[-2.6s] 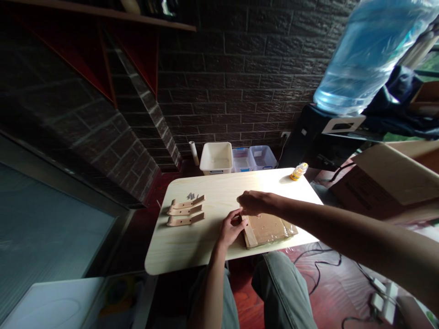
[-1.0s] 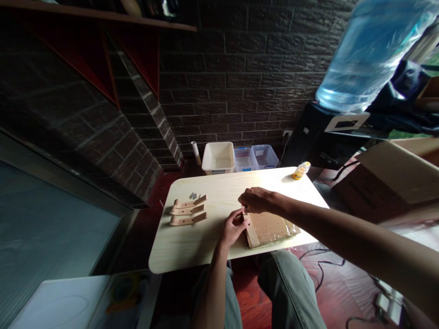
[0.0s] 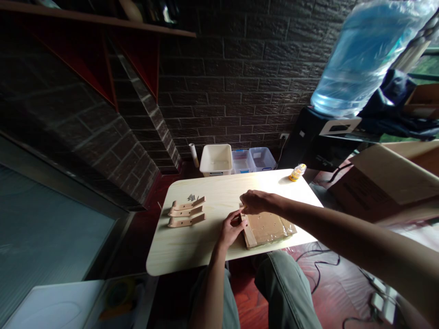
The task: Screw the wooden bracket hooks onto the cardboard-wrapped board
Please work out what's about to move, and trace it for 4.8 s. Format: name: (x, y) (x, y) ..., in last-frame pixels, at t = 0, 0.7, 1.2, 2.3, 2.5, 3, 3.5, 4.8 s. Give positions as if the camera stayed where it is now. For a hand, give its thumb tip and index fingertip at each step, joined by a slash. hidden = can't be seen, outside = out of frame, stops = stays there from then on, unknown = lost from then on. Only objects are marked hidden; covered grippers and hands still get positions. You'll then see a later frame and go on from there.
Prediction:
yellow and black screwdriver: hidden hidden hidden hidden hidden hidden (270, 198) (285, 213)
right hand: (245, 213)/(245, 207) (245, 215)/(244, 206) (243, 213)/(244, 205) (246, 218)/(244, 208) (246, 213)/(242, 207) (243, 212)/(246, 206) (268, 195)/(272, 201) (284, 212)/(285, 214)

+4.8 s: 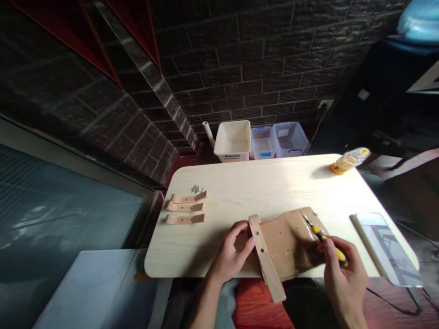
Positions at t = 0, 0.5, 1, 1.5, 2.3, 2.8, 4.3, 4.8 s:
cardboard-wrapped board: (292, 244) (292, 246) (289, 250) (288, 253) (283, 246) (283, 247) (281, 240) (281, 240)
wooden bracket hook: (265, 258) (265, 256) (266, 253) (267, 259) (287, 279) (288, 279) stops
yellow and black screwdriver: (327, 242) (324, 242) (323, 248) (324, 245) (330, 244) (340, 276) (335, 276) (343, 256)
left hand: (254, 240)/(254, 225) (254, 248)/(250, 225) (253, 250)/(252, 230) (255, 262)/(254, 243) (263, 317)/(259, 286) (267, 321)/(262, 289) (182, 238)/(188, 226) (193, 191)/(191, 189)
right hand: (326, 242)/(325, 242) (323, 243)/(323, 242) (324, 251)/(323, 247) (322, 246)/(319, 239) (346, 257)/(326, 247) (360, 296)/(336, 278) (350, 296)/(332, 280) (354, 270)/(345, 261)

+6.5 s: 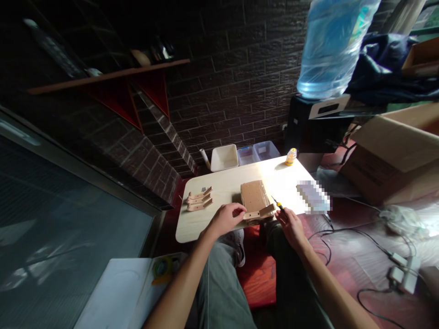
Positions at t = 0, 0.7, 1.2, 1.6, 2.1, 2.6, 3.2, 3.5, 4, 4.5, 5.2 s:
cardboard-wrapped board: (256, 199) (256, 199) (256, 199) (254, 197) (249, 195) (247, 187) (250, 185) (248, 188) (247, 193) stops
wooden bracket hook: (259, 215) (259, 215) (259, 215) (257, 212) (265, 195) (262, 183) (263, 181) (263, 186) (263, 193) stops
yellow and black screwdriver: (280, 207) (283, 209) (279, 207) (276, 206) (278, 184) (270, 169) (263, 164) stops
left hand: (244, 213)/(247, 214) (251, 210)/(253, 210) (244, 207)/(247, 205) (240, 204)/(241, 202) (232, 192)/(233, 191) (248, 183)/(249, 181) (258, 180)/(260, 181) (257, 180)/(259, 180) (259, 184)/(261, 185) (259, 186)/(262, 185) (262, 186)/(265, 184)

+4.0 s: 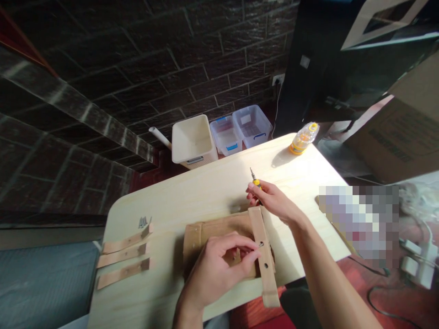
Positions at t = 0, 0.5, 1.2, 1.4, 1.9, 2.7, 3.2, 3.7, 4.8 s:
left hand: (255, 254)/(261, 254) (256, 253)/(264, 251) (261, 248)/(270, 241) (263, 249)/(270, 243) (264, 247)/(269, 244) (259, 248)/(270, 244) (259, 247)/(263, 245) (258, 247)/(264, 247) (261, 249)/(269, 251)

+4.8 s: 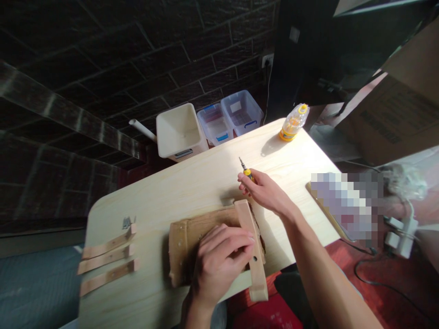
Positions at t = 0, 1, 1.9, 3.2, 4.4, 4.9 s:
yellow and black screwdriver: (248, 174) (262, 177) (390, 213) outside (247, 259) (246, 269)
left hand: (248, 244)/(255, 247) (245, 250)/(250, 252) (246, 275)/(252, 269) (242, 278)/(245, 262) (243, 290)/(242, 291) (244, 303)/(238, 299)
right hand: (240, 174)/(241, 186) (254, 177)/(260, 188) (379, 210)/(357, 181) outside (251, 275)/(252, 266) (254, 278)/(237, 269)

